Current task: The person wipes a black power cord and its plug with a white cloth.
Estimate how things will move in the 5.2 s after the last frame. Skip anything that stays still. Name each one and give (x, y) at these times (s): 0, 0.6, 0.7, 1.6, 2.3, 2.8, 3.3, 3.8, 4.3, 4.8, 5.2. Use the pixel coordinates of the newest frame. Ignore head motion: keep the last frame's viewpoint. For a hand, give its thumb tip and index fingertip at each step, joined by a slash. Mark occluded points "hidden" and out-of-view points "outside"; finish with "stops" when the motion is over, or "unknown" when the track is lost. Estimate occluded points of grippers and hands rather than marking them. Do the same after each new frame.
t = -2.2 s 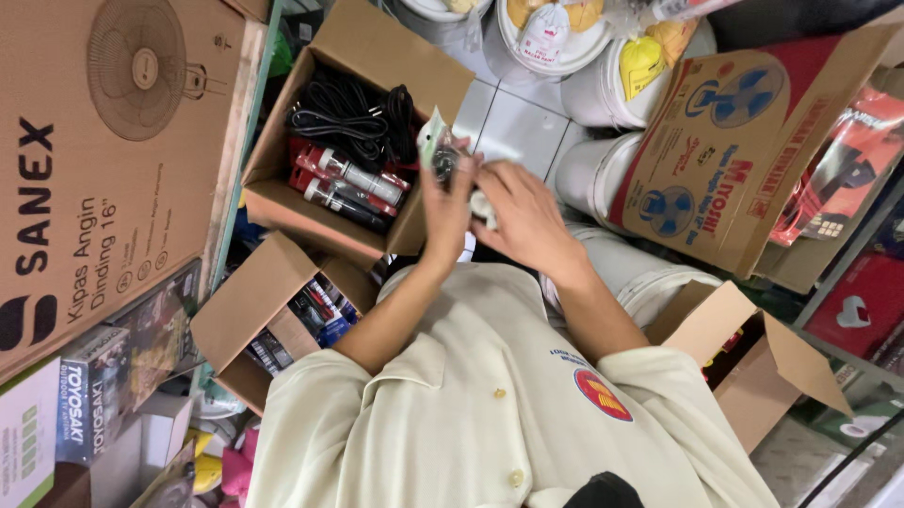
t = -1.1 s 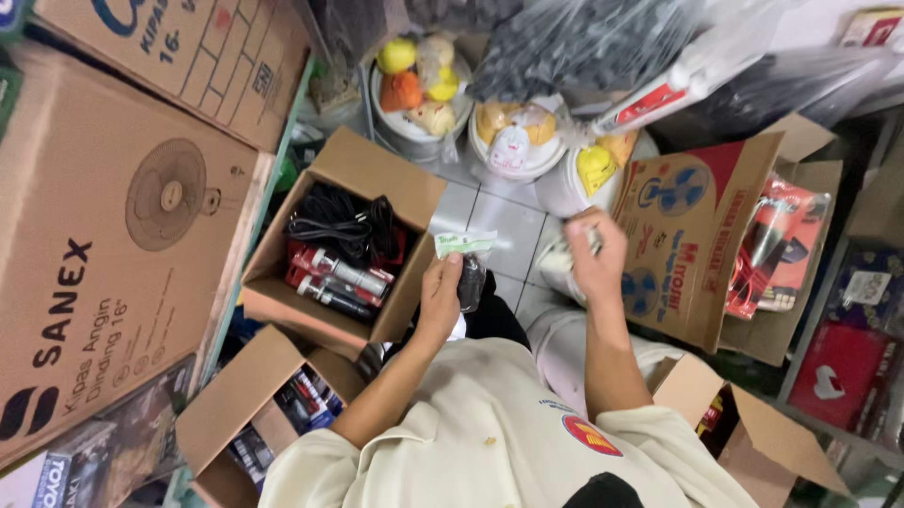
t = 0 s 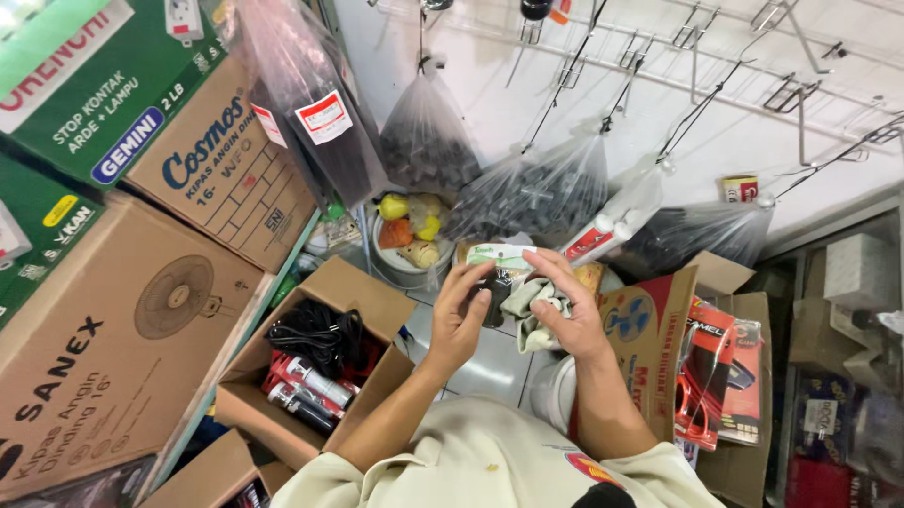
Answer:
black plug in green-and-white packet: (497, 275) (505, 216) (504, 202) outside outside outside outside outside hidden hidden hidden
white cloth: (534, 310) (549, 250) (542, 234) (503, 20) outside (504, 7) (475, 181) (484, 221) (482, 315) (477, 386) (429, 445)
left hand: (488, 293)/(491, 263) (497, 218)/(501, 183) (493, 207)/(496, 173) outside outside (463, 9)/outside (469, 192)/(477, 182) (481, 243)/(478, 204) (487, 343)/(466, 294) (464, 421)/(445, 368) (413, 481)/(403, 431)
right hand: (534, 308)/(528, 259) (545, 250)/(533, 201) (534, 238)/(527, 187) (494, 23)/outside outside (497, 6)/outside (483, 175)/(480, 155) (484, 230)/(496, 196) (474, 319)/(472, 290) (468, 375)/(464, 369) (421, 438)/(419, 435)

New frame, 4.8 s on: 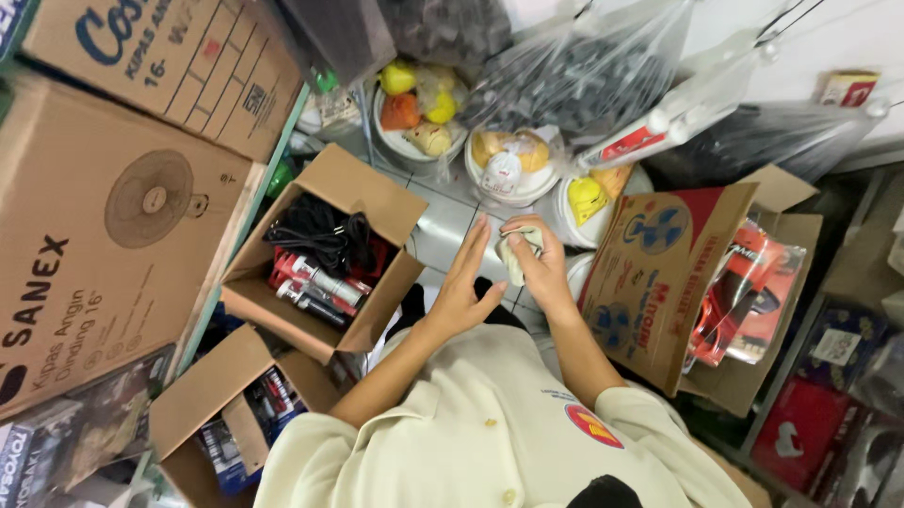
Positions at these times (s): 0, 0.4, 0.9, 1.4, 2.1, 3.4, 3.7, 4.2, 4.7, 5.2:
white cloth: (520, 250) (457, 306) (403, 313) (397, 313) (405, 311) (433, 259) (407, 256) (441, 249) (438, 244) (439, 258)
bundled black power cord: (359, 241) (359, 241) (359, 241) (359, 241) (359, 241) (371, 252) (388, 251) (400, 255) (402, 265) (410, 273)
left hand: (503, 285)/(487, 227) (442, 338)/(433, 290) (395, 335)/(385, 305) (369, 315)/(350, 292) (315, 255)/(308, 260) (388, 271)/(384, 266) (402, 272)/(391, 248) (413, 276)/(406, 249) (420, 289)/(407, 248) (418, 287)/(427, 270)
right hand: (512, 237)/(507, 230) (449, 298)/(447, 295) (387, 310)/(394, 304) (386, 315)/(383, 296) (397, 303)/(396, 286) (430, 255)/(442, 242) (400, 262)/(412, 240) (452, 247)/(448, 234) (436, 252)/(437, 230) (432, 254)/(433, 241)

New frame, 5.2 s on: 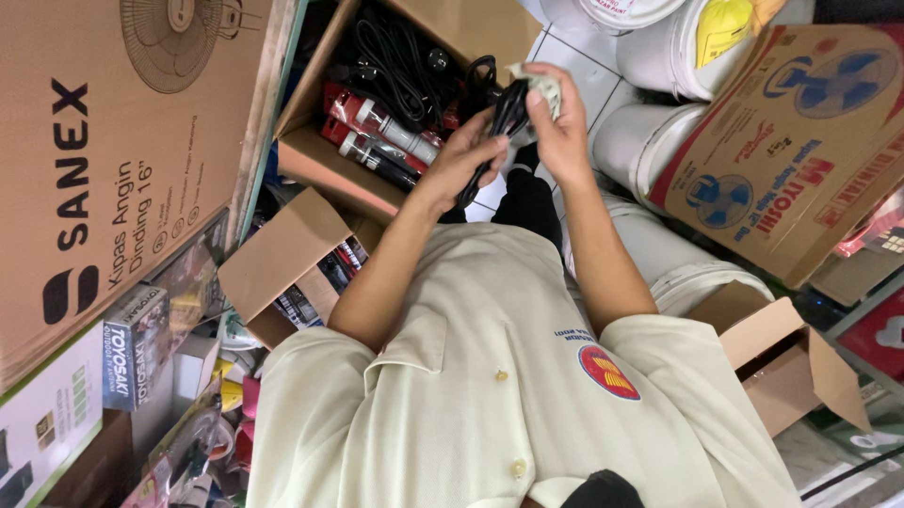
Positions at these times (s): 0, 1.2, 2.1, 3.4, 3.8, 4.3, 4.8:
white cloth: (538, 96) (520, 132) (599, 109) (740, 206) (736, 197) (699, 198) (679, 139)
bundled black power cord: (503, 124) (457, 80) (533, 34) (698, 93) (719, 95) (705, 63) (667, 78)
left hand: (504, 140)/(513, 112) (453, 80)/(471, 63) (561, 70)/(567, 47) (693, 125)/(745, 81) (698, 156)/(720, 134) (656, 118)/(690, 88) (653, 123)/(672, 92)
right hand: (528, 89)/(528, 68) (511, 152)/(520, 112) (589, 92)/(594, 71) (690, 185)/(755, 165) (720, 170)/(752, 162) (672, 206)/(749, 151) (678, 122)/(692, 104)

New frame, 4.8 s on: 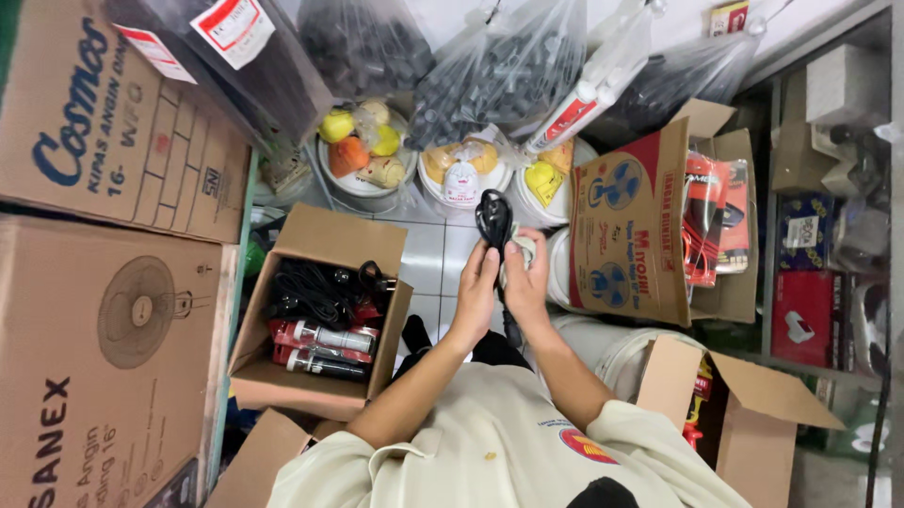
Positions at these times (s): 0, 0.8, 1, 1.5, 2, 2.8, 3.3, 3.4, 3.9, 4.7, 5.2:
white cloth: (520, 254) (606, 257) (640, 254) (675, 270) (653, 272) (586, 281) (561, 240) (564, 222) (559, 161) (609, 98) outside
bundled black power cord: (494, 226) (573, 247) (590, 254) (615, 280) (603, 304) (554, 219) (508, 176) (499, 163) (532, 118) (593, 42) outside
left hand: (493, 250)/(499, 232) (569, 279)/(572, 244) (588, 290)/(587, 256) (627, 315)/(615, 286) (615, 310)/(608, 277) (565, 257)/(562, 211) (524, 209)/(524, 167) (514, 195)/(516, 155) (541, 140)/(546, 109) (602, 76)/(607, 45) outside
right hand: (512, 245)/(516, 234) (589, 260)/(606, 232) (637, 248)/(638, 222) (659, 264)/(669, 249) (636, 282)/(645, 259) (569, 296)/(577, 258) (539, 247)/(537, 227) (543, 230)/(542, 211) (534, 176)/(554, 141) (583, 97)/(596, 79) outside

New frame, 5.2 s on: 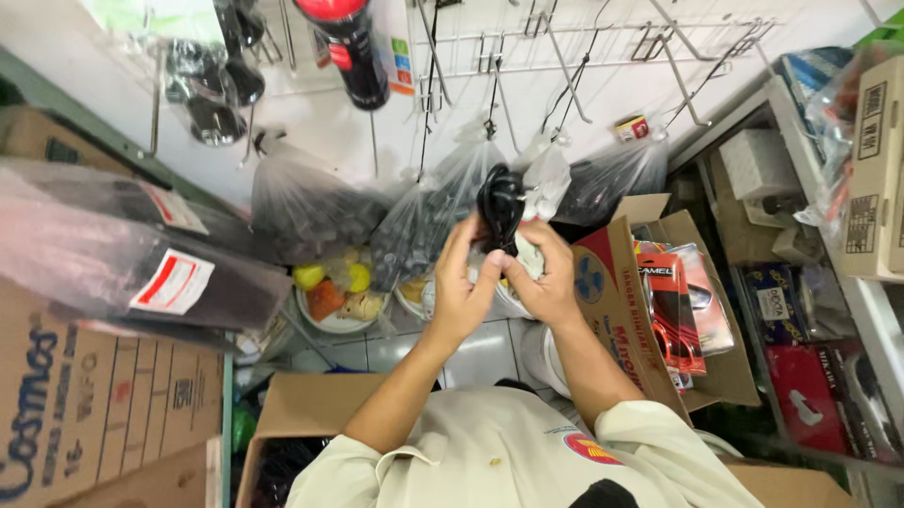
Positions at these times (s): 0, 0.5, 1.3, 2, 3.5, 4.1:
white cloth: (527, 255) (534, 164) (507, 149) (560, 151) (495, 138) (486, 112)
bundled black power cord: (500, 209) (497, 56) (484, 46) (497, 29) outside outside
left hand: (496, 256)/(484, 216) (497, 186)/(503, 129) (514, 167)/(490, 92) (510, 124)/(515, 108) (506, 115)/(494, 32) (510, 106)/(470, 13)
right hand: (503, 258)/(516, 239) (501, 150)/(522, 130) (481, 149)/(516, 112) (534, 149)/(554, 123) (503, 122)/(522, 91) (491, 108)/(479, 77)

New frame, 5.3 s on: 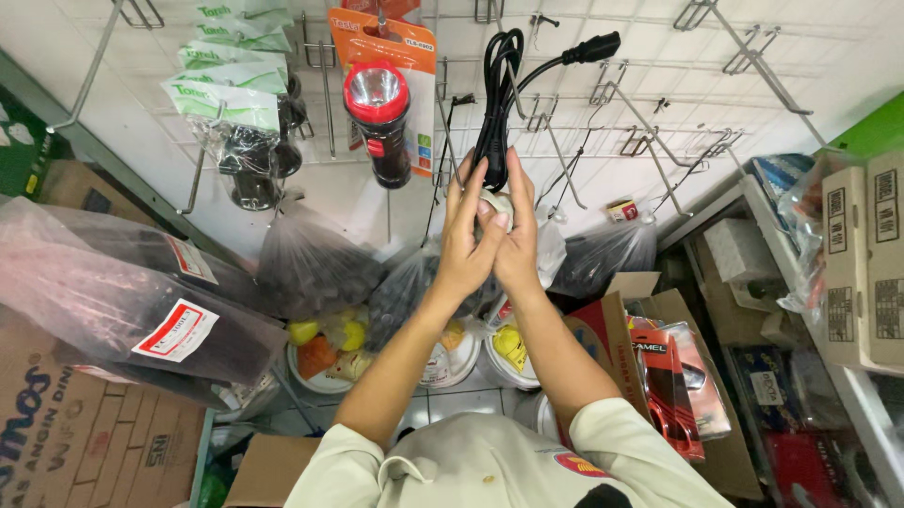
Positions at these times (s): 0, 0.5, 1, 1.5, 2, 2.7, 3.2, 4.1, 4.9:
white cloth: (496, 209) (493, 228) (513, 284) (502, 313) (455, 419) outside outside outside outside
bundled black power cord: (496, 110) (462, 88) (462, 88) (462, 88) (462, 88) hidden hidden hidden hidden
left hand: (501, 212)/(481, 159) (502, 242)/(460, 190) (520, 299)/(491, 235) (510, 321)/(487, 265) (459, 429)/(452, 380) outside outside outside outside
right hand: (479, 199)/(512, 150) (479, 229)/(493, 188) (509, 279)/(504, 249) (519, 314)/(499, 274) (478, 439)/(460, 375) outside outside outside outside

